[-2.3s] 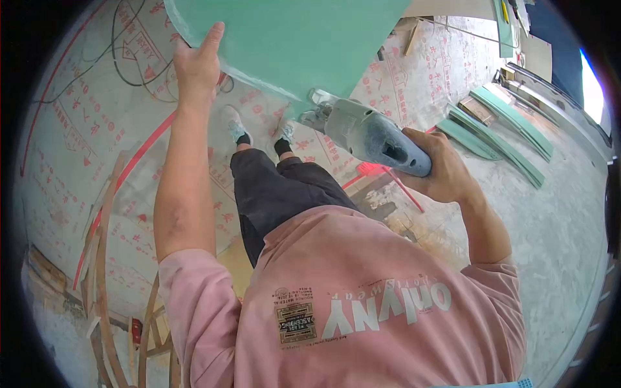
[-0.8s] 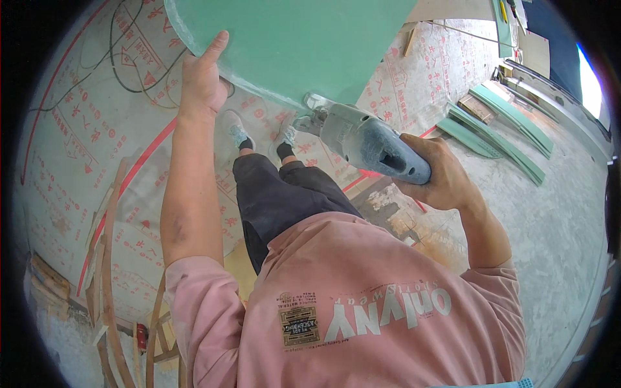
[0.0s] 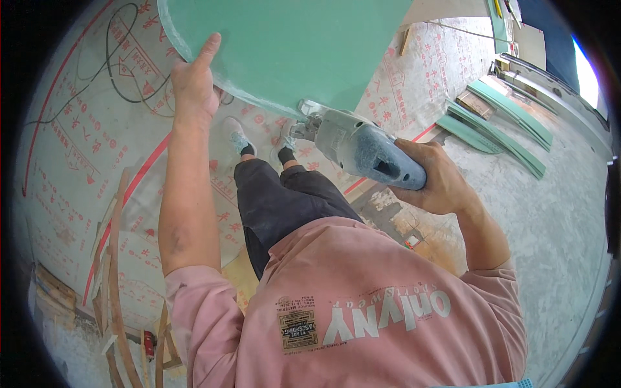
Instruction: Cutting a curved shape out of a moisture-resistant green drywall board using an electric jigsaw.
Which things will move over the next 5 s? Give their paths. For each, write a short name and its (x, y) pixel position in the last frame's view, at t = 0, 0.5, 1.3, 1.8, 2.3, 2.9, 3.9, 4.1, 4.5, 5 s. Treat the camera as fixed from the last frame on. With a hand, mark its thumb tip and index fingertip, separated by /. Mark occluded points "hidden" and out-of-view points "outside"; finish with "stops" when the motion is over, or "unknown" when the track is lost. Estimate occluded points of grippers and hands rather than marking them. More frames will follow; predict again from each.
blue and grey electric jigsaw: (362, 147) (359, 146) (354, 147) (360, 150) (356, 149) (353, 150) (348, 149) stops
right hand: (399, 189)/(391, 162) (396, 191)/(389, 164) (394, 194)/(383, 164) (398, 192)/(392, 166) (391, 192)/(388, 169) (390, 194)/(385, 169) (387, 195)/(380, 170) (387, 196)/(381, 170) (389, 199)/(384, 174) (382, 193)/(375, 167)

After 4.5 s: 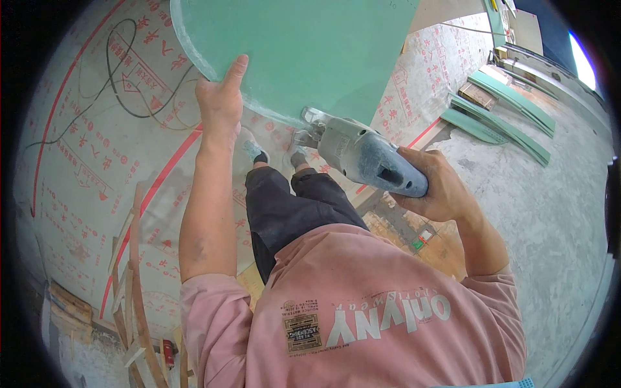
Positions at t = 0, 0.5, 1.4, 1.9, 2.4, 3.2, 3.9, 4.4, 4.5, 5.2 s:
blue and grey electric jigsaw: (363, 154) (359, 154) (358, 160) (361, 164) (358, 165) (356, 170) (356, 173) (355, 177) stops
right hand: (402, 196)/(395, 174) (394, 191)/(387, 168) (397, 201)/(391, 181) (399, 203)/(393, 182) (398, 211)/(389, 180) (394, 214)/(385, 183) (394, 217)/(389, 193) (393, 221)/(390, 197) (392, 222)/(388, 198) (389, 224)/(386, 200)

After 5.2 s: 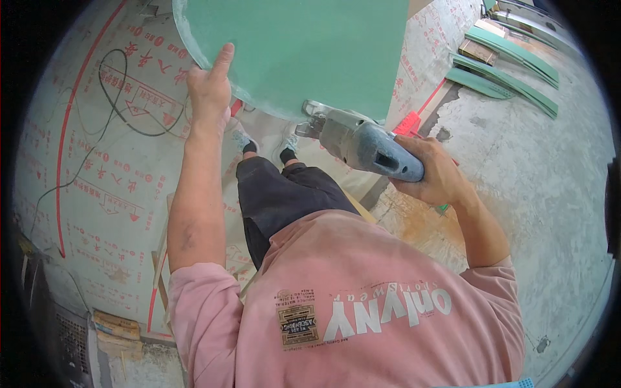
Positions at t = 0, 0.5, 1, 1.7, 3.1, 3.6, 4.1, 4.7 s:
blue and grey electric jigsaw: (360, 142) (361, 145) (362, 147) (361, 150) (361, 155) (362, 156) (362, 158) (353, 154)
left hand: (232, 44)/(225, 44) (237, 46)/(228, 44) (241, 50)/(233, 46) (246, 51)/(235, 47) (259, 58)/(247, 51) (262, 57)/(247, 47) (238, 36)/(229, 33) (226, 36)/(219, 28)
right hand: (396, 178)/(392, 157) (397, 182)/(393, 162) (398, 188)/(391, 163) (397, 192)/(395, 169) (396, 196)/(391, 173) (394, 196)/(392, 174) (396, 198)/(391, 174) (379, 186)/(374, 166)

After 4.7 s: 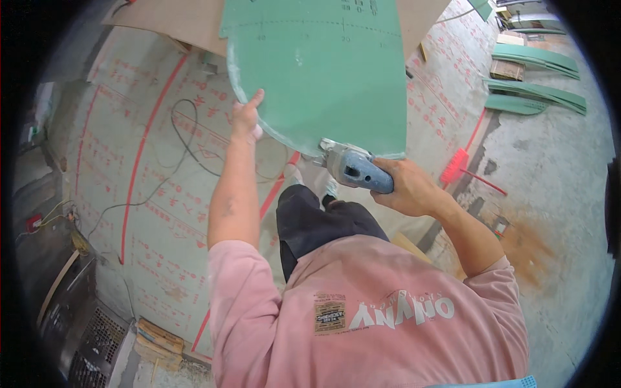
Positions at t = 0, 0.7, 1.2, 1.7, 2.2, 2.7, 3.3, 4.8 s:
left hand: (262, 90)/(258, 84) (261, 79)/(263, 77) (259, 85)/(259, 85) (260, 83)/(261, 84) (265, 82)/(264, 83) (267, 81)/(264, 82) (270, 82)/(269, 80) (274, 82)/(272, 85)
right hand: (378, 193)/(374, 178) (384, 196)/(379, 176) (390, 196)/(386, 178) (389, 200)/(385, 181) (390, 201)/(388, 183) (389, 201)/(388, 184) (387, 203)/(387, 184) (382, 202)/(383, 184)

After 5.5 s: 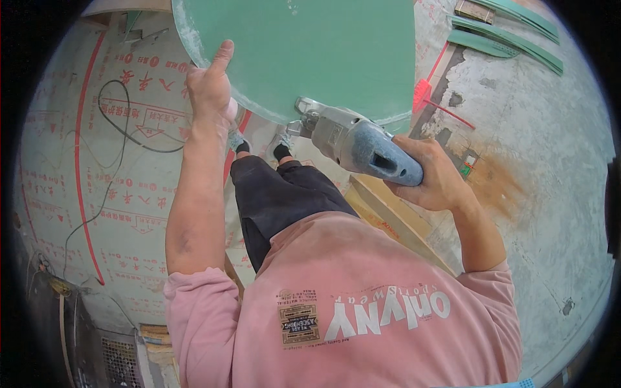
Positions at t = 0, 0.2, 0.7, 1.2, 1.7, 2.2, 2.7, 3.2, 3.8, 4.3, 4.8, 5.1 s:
left hand: (228, 41)/(223, 53) (230, 38)/(227, 48) (223, 27)/(218, 30) (233, 38)/(225, 46) (231, 39)/(226, 50) (233, 41)/(226, 54) (236, 41)/(231, 51) (239, 42)/(231, 41) (245, 45)/(234, 44) (251, 43)/(239, 40) (253, 47)/(242, 46) (256, 46)/(245, 46)
right hand: (394, 183)/(391, 162) (393, 183)/(391, 162) (394, 186)/(393, 164) (398, 187)/(397, 164) (399, 190)/(393, 166) (398, 190)/(394, 166) (398, 190)/(395, 168) (394, 193)/(392, 169) stops

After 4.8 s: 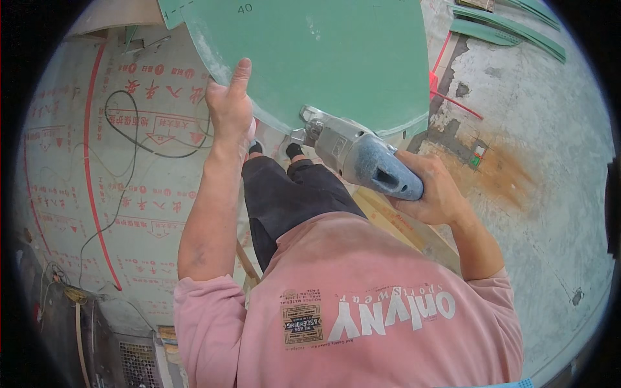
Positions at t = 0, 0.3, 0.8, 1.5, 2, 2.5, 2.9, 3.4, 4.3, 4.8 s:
left hand: (245, 59)/(237, 57) (248, 58)/(239, 57) (253, 61)/(247, 60) (258, 61)/(248, 54) (262, 66)/(252, 61) (250, 68)/(253, 71) (254, 70)/(254, 70) (245, 68)/(247, 73) (232, 33)/(230, 43) (229, 46)/(226, 60)
right hand: (392, 196)/(390, 175) (393, 198)/(390, 175) (392, 200)/(388, 177) (392, 203)/(392, 182) (389, 210)/(390, 182) (390, 204)/(390, 183) (387, 208)/(388, 182) (387, 202)/(384, 177) (385, 200)/(385, 179) (384, 206)/(387, 190)

